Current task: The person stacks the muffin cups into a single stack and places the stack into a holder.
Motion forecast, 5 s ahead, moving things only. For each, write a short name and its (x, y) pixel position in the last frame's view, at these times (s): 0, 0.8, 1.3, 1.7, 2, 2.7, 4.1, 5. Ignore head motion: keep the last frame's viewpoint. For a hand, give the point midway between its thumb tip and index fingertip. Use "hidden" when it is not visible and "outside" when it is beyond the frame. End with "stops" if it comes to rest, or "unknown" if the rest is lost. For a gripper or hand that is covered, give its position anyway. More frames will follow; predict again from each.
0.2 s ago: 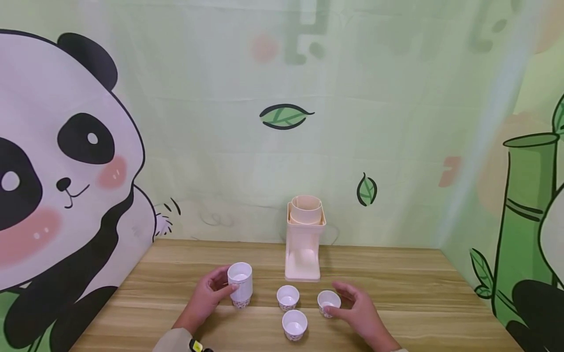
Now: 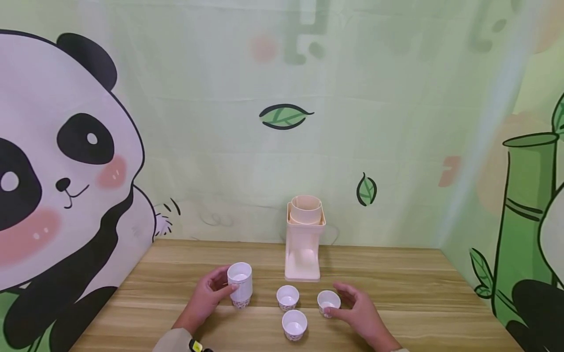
white patterned muffin cup: (329, 303) (329, 302) (329, 302) (328, 301) (327, 299) (322, 295) (310, 283) (294, 275)
right hand: (322, 287) (320, 290) (320, 291) (319, 290) (318, 289) (314, 284) (304, 272) (289, 264)

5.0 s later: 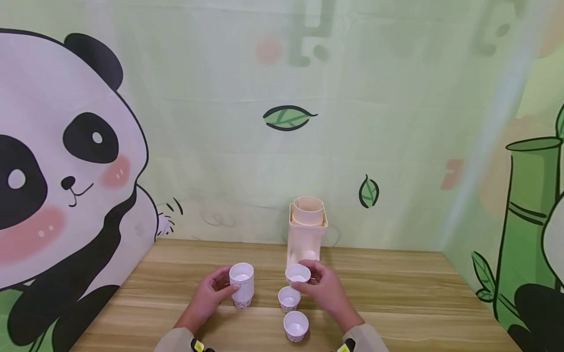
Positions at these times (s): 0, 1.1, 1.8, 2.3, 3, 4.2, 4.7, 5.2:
white patterned muffin cup: (298, 276) (278, 269) (265, 264) (254, 262) (245, 263) (241, 269) stops
right hand: (291, 265) (274, 259) (262, 255) (253, 253) (244, 255) (242, 261) stops

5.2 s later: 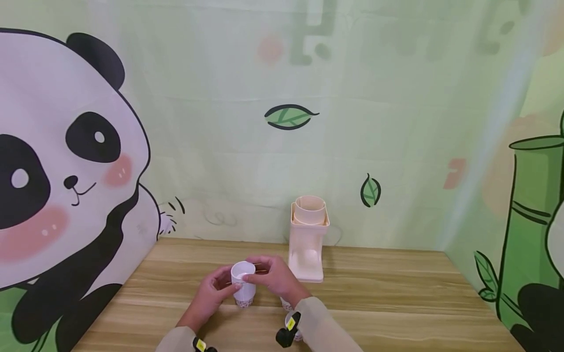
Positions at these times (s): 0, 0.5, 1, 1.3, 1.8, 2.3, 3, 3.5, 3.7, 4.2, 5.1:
white patterned muffin cup: (298, 336) (298, 336) (298, 336) (298, 336) (298, 336) (298, 336) (298, 336) (298, 336) (306, 329) stops
right hand: (244, 261) (245, 262) (244, 262) (245, 262) (254, 264) (271, 266) (290, 289) (294, 304) (294, 306) (291, 310) (291, 313)

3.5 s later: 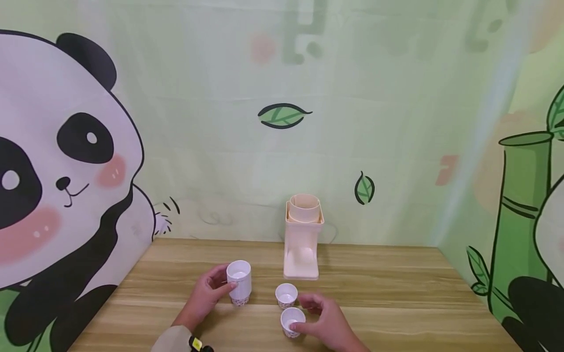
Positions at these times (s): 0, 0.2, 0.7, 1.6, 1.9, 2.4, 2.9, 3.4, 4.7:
white patterned muffin cup: (293, 322) (293, 323) (293, 321) (292, 322) (291, 319) (287, 303) (275, 287) (265, 272) (243, 259)
right hand: (289, 301) (289, 304) (287, 307) (286, 310) (285, 309) (282, 293) (271, 278) (262, 263) (242, 251)

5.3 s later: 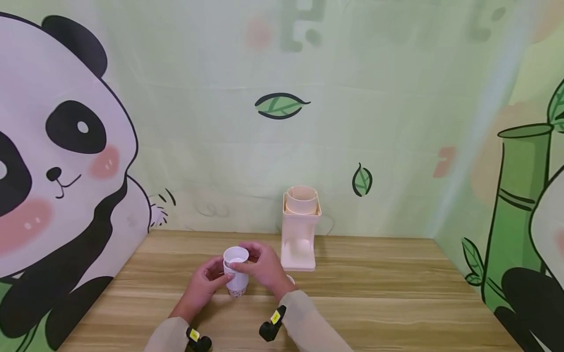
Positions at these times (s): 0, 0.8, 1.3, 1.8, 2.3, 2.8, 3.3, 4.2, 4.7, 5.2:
right hand: (235, 248) (235, 250) (236, 251) (236, 251) (241, 253) (258, 255) (272, 267) (279, 275) stops

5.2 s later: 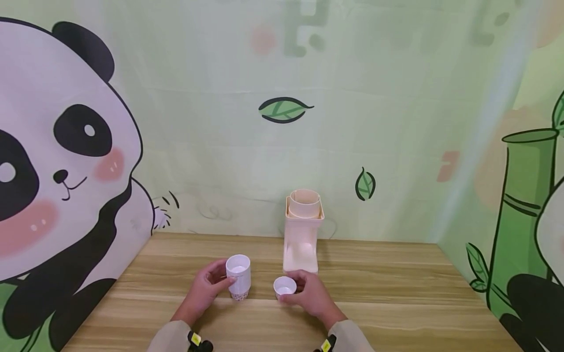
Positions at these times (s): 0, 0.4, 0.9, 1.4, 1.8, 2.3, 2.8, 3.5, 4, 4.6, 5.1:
white patterned muffin cup: (285, 287) (280, 279) (274, 269) (268, 261) (261, 257) (253, 254) (244, 252) (240, 258) (240, 262) stops
right hand: (279, 277) (275, 269) (270, 261) (264, 254) (258, 249) (250, 246) (241, 246) (237, 250) (238, 253) stops

